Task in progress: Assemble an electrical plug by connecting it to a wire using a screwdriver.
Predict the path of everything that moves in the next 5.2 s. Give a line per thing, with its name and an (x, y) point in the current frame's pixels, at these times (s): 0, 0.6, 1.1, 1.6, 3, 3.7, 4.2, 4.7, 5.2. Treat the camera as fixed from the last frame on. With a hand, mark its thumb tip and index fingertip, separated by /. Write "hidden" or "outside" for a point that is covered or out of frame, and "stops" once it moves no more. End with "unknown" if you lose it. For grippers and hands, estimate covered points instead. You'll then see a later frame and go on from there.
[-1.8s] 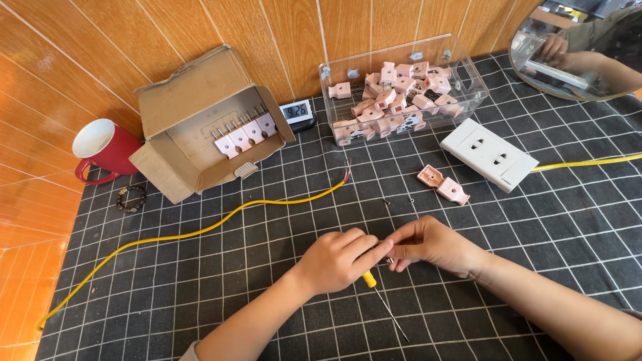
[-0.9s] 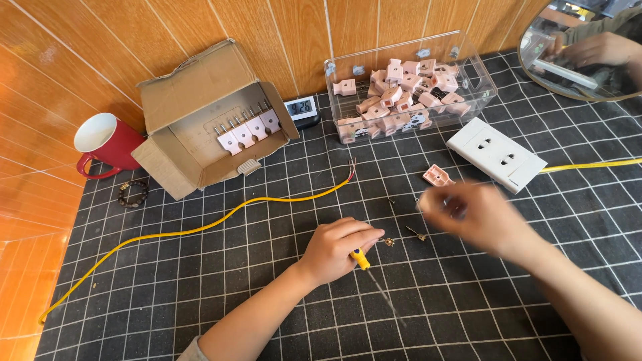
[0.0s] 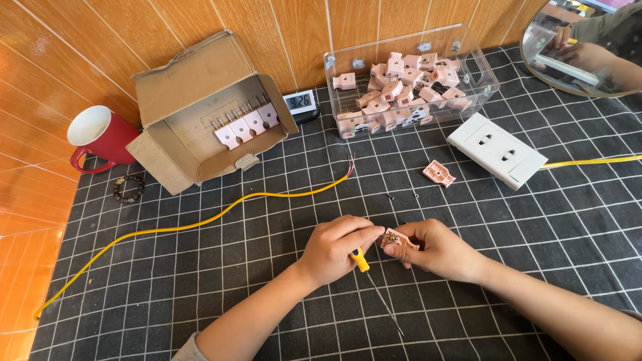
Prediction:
yellow and blue screwdriver: (367, 274) (345, 232) (364, 208) (364, 214) (355, 210) (359, 215) (368, 211) (363, 216) (364, 215)
pink plug base half: (397, 240) (410, 216) (422, 198) (422, 197) (422, 193) (419, 196) stops
metal plug pin: (389, 239) (393, 208) (409, 188) (408, 189) (410, 183) (406, 188) (410, 187) (410, 190) (407, 192)
left hand: (372, 238)/(381, 233) (359, 216)/(365, 203) (357, 215)/(361, 201) (358, 221)/(362, 210) (351, 214)/(352, 204) (350, 217)/(355, 214) (355, 219)/(366, 210) (355, 220)/(356, 210) (359, 223)/(362, 213)
right hand: (383, 247)/(391, 259) (394, 217)/(404, 236) (409, 200)/(409, 196) (411, 200)/(410, 192) (415, 197)/(415, 191) (413, 200)/(414, 202) (417, 199)/(419, 207) (413, 203)/(420, 211) (412, 205)/(413, 207)

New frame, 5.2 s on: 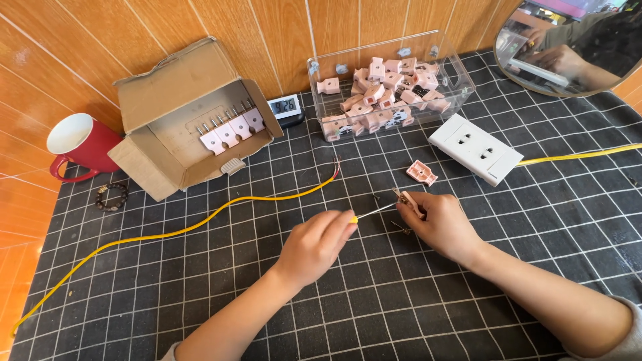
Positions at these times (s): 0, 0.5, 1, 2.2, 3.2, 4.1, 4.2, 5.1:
yellow and blue screwdriver: (357, 218) (353, 209) (357, 210) (336, 256) (350, 241) (350, 219) (350, 219) (358, 219)
pink plug base half: (410, 203) (416, 197) (401, 212) (388, 227) (388, 229) (402, 204) stops
metal plug pin: (398, 195) hidden hidden (379, 214) hidden (397, 194) stops
metal plug pin: (402, 230) (402, 230) (390, 237) (370, 224) (374, 226) (389, 198) stops
right hand: (403, 207)/(405, 208) (406, 201)/(413, 218) (392, 208)/(391, 231) (382, 221)/(386, 244) (379, 229)/(388, 248) (400, 207)/(397, 224) stops

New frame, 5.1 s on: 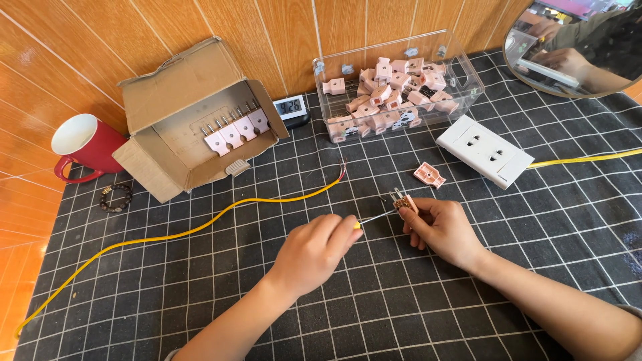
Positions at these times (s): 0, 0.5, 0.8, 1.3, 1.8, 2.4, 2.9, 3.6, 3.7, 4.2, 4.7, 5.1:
yellow and blue screwdriver: (359, 224) (341, 202) (337, 202) (342, 200) (324, 204) stops
pink plug base half: (406, 206) (433, 173) (431, 174) (425, 180) (399, 209) (394, 222) (394, 220) (383, 231) (384, 231) (413, 195) (379, 244) (408, 200)
pink plug cover half: (428, 175) (428, 175) (428, 175) (415, 187) (380, 220) (370, 227) (369, 229) (373, 229) (373, 230) (405, 194) (374, 243) (406, 198)
metal plug pin: (399, 195) (406, 185) (410, 179) (417, 170) (398, 196) (394, 206) (395, 204) hidden hidden hidden hidden hidden
metal plug pin: (393, 198) (400, 188) (404, 183) (410, 174) (388, 201) (384, 208) (385, 205) hidden hidden hidden hidden hidden
left hand: (356, 230)/(355, 222) (338, 205)/(339, 198) (333, 207)/(335, 199) (336, 210)/(340, 206) (378, 250)/(371, 220) (374, 247)/(370, 231) (377, 243)/(375, 220) (377, 244)/(377, 221) (377, 245)/(378, 221) (362, 232)/(366, 211) (353, 228)/(350, 204) (363, 241)/(374, 229)
right hand: (402, 210)/(403, 228) (423, 175)/(425, 179) (428, 176)/(433, 180) (423, 184)/(424, 186) (399, 215)/(380, 215) (393, 225)/(378, 224) (388, 221)/(377, 218) (387, 221)/(365, 220) (386, 223)/(366, 220) (408, 198)/(409, 194) (379, 247)/(366, 235) (410, 197)/(395, 193)

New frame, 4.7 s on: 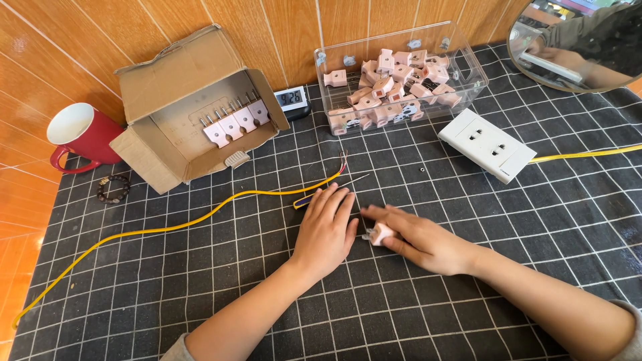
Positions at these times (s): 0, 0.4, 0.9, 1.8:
pink plug base half: (381, 236) (411, 192) (398, 202) (378, 221)
pink plug cover half: (380, 233) (411, 189) (398, 200) (374, 220)
left hand: (355, 220)/(352, 196) (365, 234)/(376, 222) (355, 229)/(362, 225) (376, 227)/(361, 200)
right hand: (381, 239)/(368, 227) (413, 190)/(398, 185) (394, 206)/(387, 198) (380, 240)/(373, 220)

